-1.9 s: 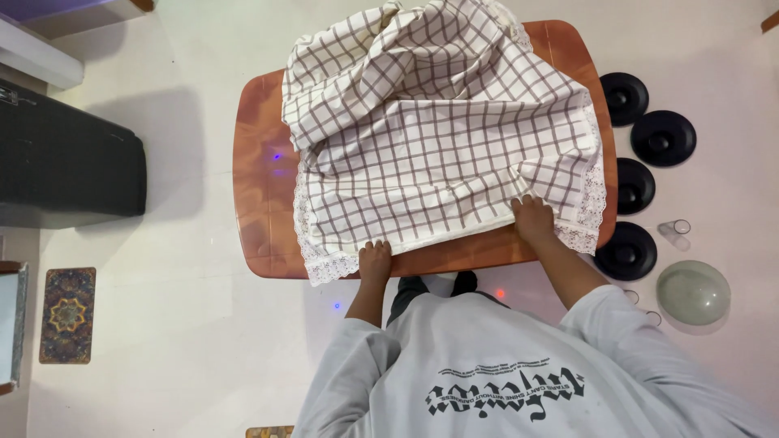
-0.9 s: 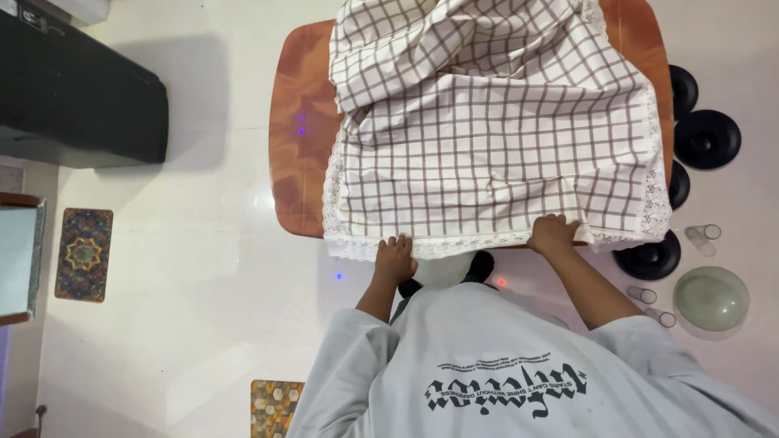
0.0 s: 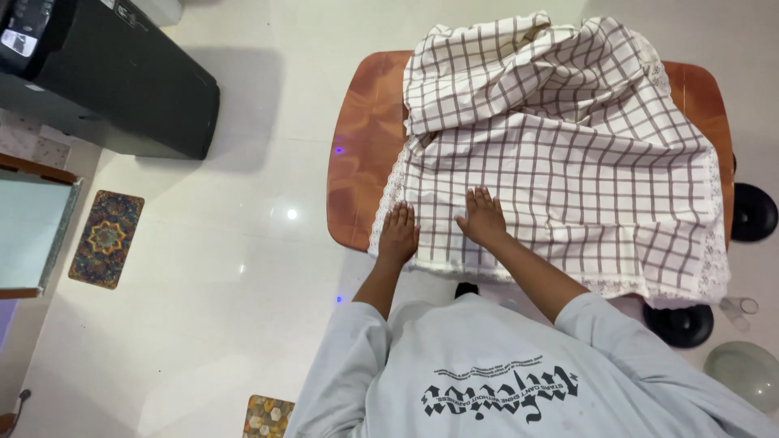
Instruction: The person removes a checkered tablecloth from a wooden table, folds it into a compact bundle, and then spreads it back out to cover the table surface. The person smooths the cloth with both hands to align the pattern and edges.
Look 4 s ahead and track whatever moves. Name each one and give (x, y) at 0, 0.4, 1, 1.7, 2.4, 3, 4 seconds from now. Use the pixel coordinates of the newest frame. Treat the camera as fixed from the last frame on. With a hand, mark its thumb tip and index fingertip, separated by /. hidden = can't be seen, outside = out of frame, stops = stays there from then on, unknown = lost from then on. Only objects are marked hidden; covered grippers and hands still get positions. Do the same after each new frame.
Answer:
white checkered tablecloth with lace trim: (560, 156) (550, 152) (575, 138) (553, 143) (550, 142) (533, 175) (480, 185)
left hand: (418, 226)/(409, 206) (419, 222)/(410, 204) (392, 210)/(387, 189) (389, 188)/(388, 166) (378, 175)/(380, 155) (366, 186)/(372, 165) (363, 209)/(376, 190)
right hand: (456, 214)/(469, 188) (446, 216)/(458, 189) (425, 203)/(441, 180) (405, 179)/(427, 159) (422, 176)/(438, 163) (415, 218)/(420, 213) (365, 266)/(362, 265)

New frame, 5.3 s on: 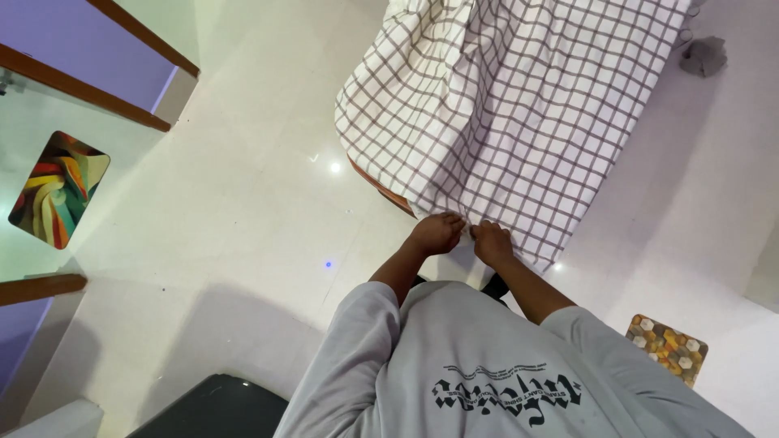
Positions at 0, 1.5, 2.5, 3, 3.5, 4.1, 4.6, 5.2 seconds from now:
white checkered tablecloth with lace trim: (502, 109) (458, 83) (454, 61) (426, 64) (448, 51) (465, 68) (458, 65) (491, 20)
left hand: (459, 233)/(462, 222) (447, 187)/(434, 164) (486, 130)/(474, 112) (527, 99)/(513, 80) (540, 58)/(525, 41) (549, 43)/(527, 34) (568, 2)/outside outside
right hand: (480, 239)/(473, 236) (494, 192)/(507, 162) (542, 121)/(553, 98) (568, 94)/(576, 69) (599, 25)/outside outside outside outside

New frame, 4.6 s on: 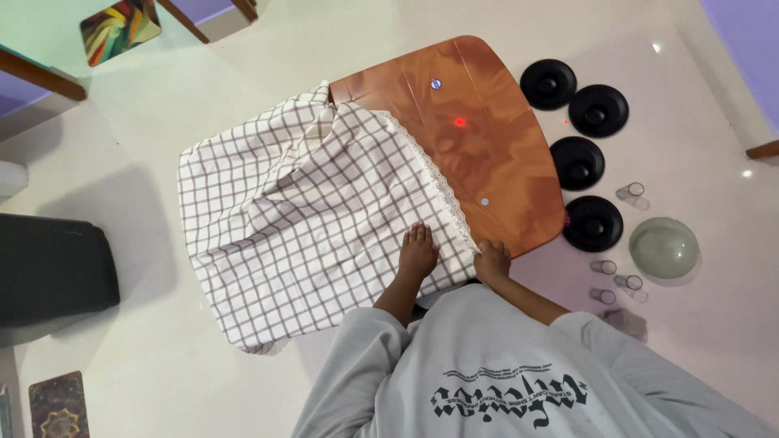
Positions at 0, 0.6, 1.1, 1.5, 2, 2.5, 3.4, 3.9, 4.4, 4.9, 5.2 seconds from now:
white checkered tablecloth with lace trim: (323, 219) (368, 210) (381, 193) (387, 193) (388, 188) (401, 174) (401, 186) (400, 188) (404, 189) (417, 184) (409, 180)
left hand: (436, 246)/(425, 226) (447, 223)/(432, 207) (423, 235)/(407, 222) (425, 240)/(409, 224) (431, 242)/(415, 225) (431, 246)/(413, 231) (433, 256)/(413, 239) (435, 265)/(416, 247) (353, 268)/(332, 255) (341, 254)/(320, 241) (339, 260)/(315, 248)
right hand: (477, 253)/(480, 246) (516, 180)/(521, 175) (533, 141)/(550, 124) (563, 222)/(593, 221) (581, 194)/(590, 192) (560, 107)/(576, 93) (523, 230)/(538, 207) (519, 212)/(532, 189) (499, 225)/(513, 203) (381, 252)/(378, 230) (372, 261)/(371, 233)

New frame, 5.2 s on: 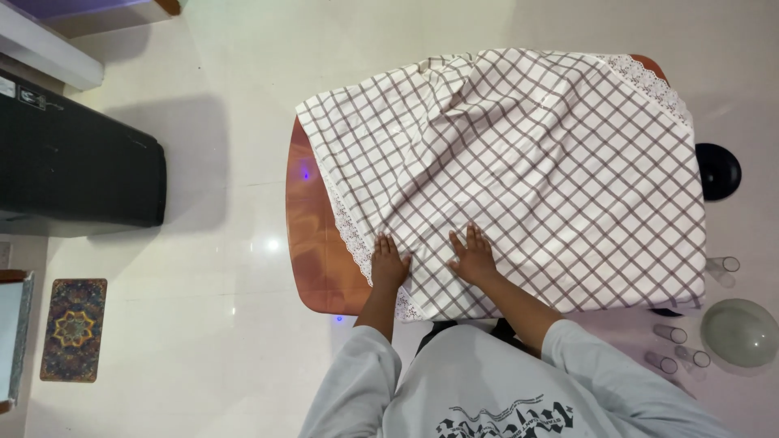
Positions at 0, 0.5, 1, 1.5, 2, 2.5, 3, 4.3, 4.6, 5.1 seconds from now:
white checkered tablecloth with lace trim: (511, 185) (490, 179) (491, 184) (506, 186) (469, 205) (463, 219) (468, 197) (468, 219) (455, 215) (458, 234)
left hand: (411, 252)/(387, 233) (423, 295)/(393, 277) (434, 312)/(408, 295) (388, 282)/(365, 264) (326, 285)/(303, 270) (325, 277)/(306, 257) (306, 305)/(286, 295) (349, 261)/(324, 257) (349, 261)/(325, 261) (346, 275)/(320, 277)
right hand: (448, 262)/(452, 232) (463, 288)/(454, 256) (478, 284)/(475, 263) (409, 253)/(407, 239) (365, 293)/(362, 251) (365, 337)/(352, 316) (417, 216)/(429, 189) (422, 145)/(425, 141) (426, 112)/(424, 111) (410, 148)/(419, 134)

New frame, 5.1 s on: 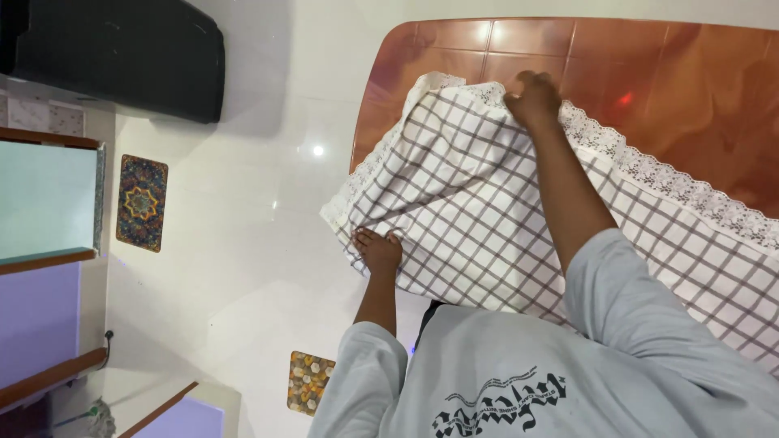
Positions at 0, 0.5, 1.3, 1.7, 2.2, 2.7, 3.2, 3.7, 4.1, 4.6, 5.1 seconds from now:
white checkered tablecloth with lace trim: (536, 219) (508, 220) (564, 243) (587, 218) (578, 172) (617, 176) (681, 205) (670, 232) (725, 276) (745, 310) outside
left hand: (391, 232)/(360, 228) (398, 240)/(369, 232) (378, 242)/(345, 237) (432, 236)/(414, 216) (460, 209)/(441, 184) (462, 191)/(442, 166) (466, 184)/(445, 160) (472, 178)/(450, 154) (465, 233)/(442, 208) (459, 257)/(434, 231) (461, 259)/(433, 235)
right hand: (506, 98)/(521, 79) (493, 73)/(500, 72) (609, 239)/(647, 233) (612, 186)/(649, 176) (590, 122)/(623, 108) (603, 96)/(629, 75) (629, 214)/(668, 209) (645, 189)/(696, 177) (684, 276)/(718, 269) (718, 299)/(762, 304) (731, 361)/(765, 376)

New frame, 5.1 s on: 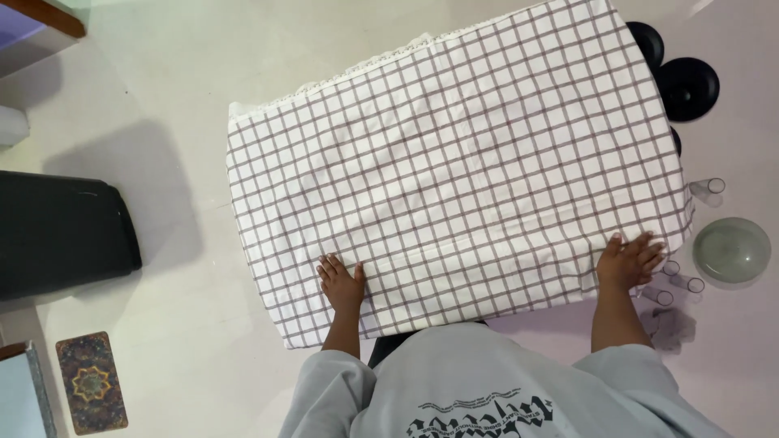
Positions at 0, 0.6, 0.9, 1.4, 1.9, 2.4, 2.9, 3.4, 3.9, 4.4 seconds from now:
white checkered tablecloth with lace trim: (460, 176) (402, 196) (371, 206) (384, 213) stops
left hand: (359, 262)/(328, 254) (351, 272)/(323, 259) (352, 289)/(326, 273) (348, 283)/(320, 264) (351, 273)/(323, 257) (351, 264)/(322, 250) (354, 271)/(332, 253) (370, 271)/(355, 246) (389, 245)/(359, 228) (396, 251)/(366, 236)
right hand: (616, 231)/(655, 229) (591, 228)/(630, 216) (546, 233)/(578, 216) (541, 232)/(575, 214) (545, 226)/(578, 210) (538, 223)/(570, 207) (498, 313)/(518, 289) (536, 343)/(557, 343) (592, 346)/(610, 345) (561, 242)/(579, 225)

